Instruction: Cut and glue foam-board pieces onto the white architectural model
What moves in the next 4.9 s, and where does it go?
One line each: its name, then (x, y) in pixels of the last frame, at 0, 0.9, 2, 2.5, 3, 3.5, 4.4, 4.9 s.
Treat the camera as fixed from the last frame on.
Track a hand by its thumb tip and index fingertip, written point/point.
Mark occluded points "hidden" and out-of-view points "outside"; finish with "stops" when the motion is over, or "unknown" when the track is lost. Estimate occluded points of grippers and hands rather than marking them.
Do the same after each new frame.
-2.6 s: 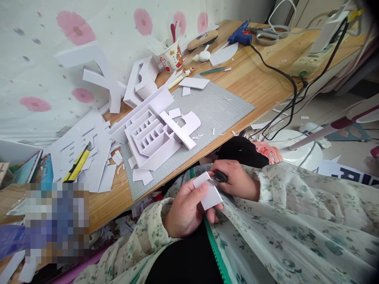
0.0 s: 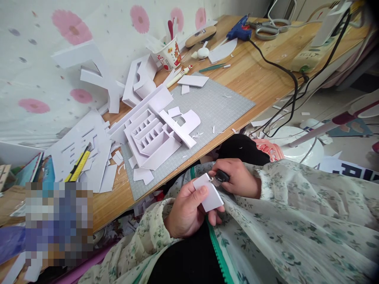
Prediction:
small white rectangular foam-board piece: (208, 192) (211, 195) (209, 188) (202, 185) (205, 189) (205, 189) stops
left hand: (207, 185)/(215, 190) (210, 190)/(217, 197) (207, 203)/(211, 180) (211, 199)/(203, 176) (212, 204)/(203, 177) (211, 202)/(203, 177) (211, 206)/(204, 181) (212, 207)/(204, 180)

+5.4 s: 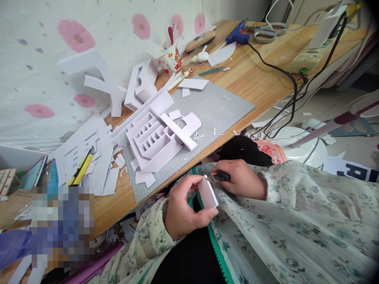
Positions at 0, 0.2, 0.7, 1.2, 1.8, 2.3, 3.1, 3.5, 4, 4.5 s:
small white rectangular foam-board piece: (208, 194) (208, 194) (207, 192) (202, 182) (208, 189) (205, 188) (205, 189) (205, 190) (205, 191) (207, 194)
black utility knife: (224, 176) (223, 175) (222, 168) (222, 177) (227, 184) (225, 179) (225, 182) (224, 180) (224, 180) (223, 177)
left hand: (215, 209)/(205, 182) (214, 209)/(205, 182) (213, 205)/(204, 180) (209, 194)/(198, 173) (207, 198)/(209, 181) (216, 205)/(204, 180) (216, 207)/(202, 183) (215, 206)/(202, 183) (214, 206)/(201, 184) (216, 210)/(202, 186)
right hand: (217, 178)/(214, 177) (217, 177)/(215, 176) (213, 172)/(216, 174) (208, 188)/(216, 189) (213, 187)/(210, 187) (214, 180)/(214, 181) (215, 180)/(216, 182) (215, 179)/(216, 181) (214, 178)/(216, 180) (216, 177)/(214, 178)

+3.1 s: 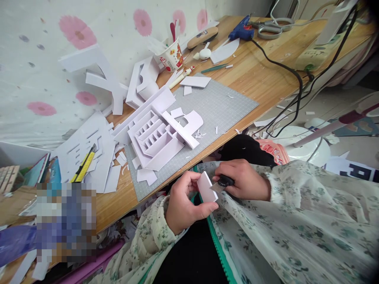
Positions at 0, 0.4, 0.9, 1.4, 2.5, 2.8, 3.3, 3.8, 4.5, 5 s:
small white rectangular foam-board piece: (207, 188) (207, 189) (206, 189) (209, 193) (209, 195) (210, 193) (205, 185) (207, 186) (201, 190) (202, 191)
black utility knife: (227, 181) (226, 179) (225, 179) (225, 176) (224, 175) (225, 168) (224, 174) (224, 171) (225, 178) (224, 177)
left hand: (218, 205)/(204, 181) (217, 205)/(203, 182) (216, 205)/(202, 183) (218, 209)/(203, 184) (221, 214)/(206, 188) (218, 207)/(206, 184) (209, 196)/(203, 171) (219, 205)/(205, 167) (216, 204)/(204, 173) (219, 205)/(202, 178)
right hand: (216, 178)/(218, 181) (217, 178)/(218, 180) (216, 177)/(217, 179) (218, 176)/(216, 176) (217, 176)/(214, 175) (213, 171)/(216, 172) (210, 186)/(215, 185) (212, 183)/(214, 181) (221, 179)/(216, 178) (215, 174)/(217, 175)

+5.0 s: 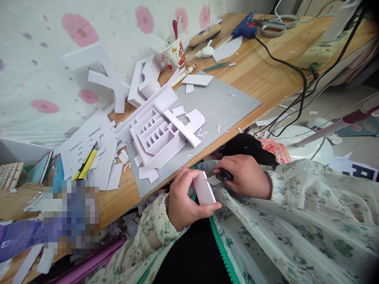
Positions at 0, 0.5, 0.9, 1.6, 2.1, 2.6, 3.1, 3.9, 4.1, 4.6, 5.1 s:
small white rectangular foam-board piece: (204, 189) (206, 192) (203, 186) (203, 183) (208, 186) (203, 184) (204, 186) (205, 190) (206, 191) (208, 195) (212, 199)
left hand: (221, 203)/(204, 177) (224, 207)/(206, 180) (218, 196)/(202, 177) (204, 190)/(199, 169) (217, 206)/(212, 176) (218, 200)/(201, 177) (220, 201)/(200, 178) (222, 207)/(201, 181) (224, 210)/(202, 183) (226, 216)/(203, 184) (228, 226)/(207, 187)
right hand: (217, 172)/(218, 173) (220, 172)/(216, 171) (214, 177)/(216, 177) (216, 185)/(213, 184) (220, 177)/(210, 172) (221, 181)/(214, 181) (222, 180)/(214, 179) (219, 178)/(213, 179) (218, 177)/(213, 178) (217, 176)/(213, 175) (217, 172)/(213, 171)

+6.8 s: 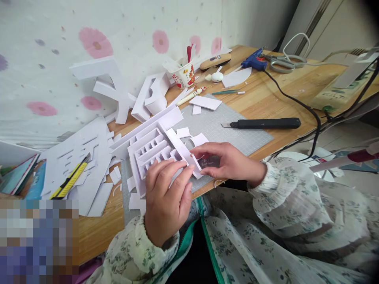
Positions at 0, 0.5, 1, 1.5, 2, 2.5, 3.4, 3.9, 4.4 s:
small white rectangular foam-board piece: (195, 163) (195, 165) (195, 167) (196, 168) (196, 167) (193, 167) (193, 149) hidden hidden
blue hot glue gun: (254, 61) (254, 61) (254, 61) (254, 61) (254, 61) (254, 61) (254, 61) (250, 57) (293, 1)
left hand: (185, 183)/(194, 170) (187, 180)/(197, 168) (187, 181)/(195, 168) (187, 182)/(196, 169) (187, 180)/(197, 168) (189, 171)/(198, 166) (182, 149)/(184, 151) unknown
right hand: (201, 174)/(190, 154) (204, 174)/(191, 161) (205, 171)/(194, 165) (204, 172)/(194, 166) (205, 172)/(192, 164) (201, 176)/(189, 162) (269, 66)/(271, 62) (243, 55)/(245, 53) (324, 21)/(305, 14)

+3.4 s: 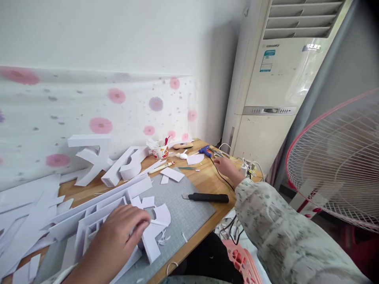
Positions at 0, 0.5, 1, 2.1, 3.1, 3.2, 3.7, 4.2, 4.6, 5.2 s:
small white rectangular foam-board piece: (155, 222) hidden hidden (132, 279) outside outside outside stops
blue hot glue gun: (205, 151) (204, 150) (210, 145) (220, 270) outside outside outside stops
right hand: (211, 162)/(212, 159) (200, 150)/(201, 149) (218, 159)/(213, 153) outside outside outside outside outside outside outside

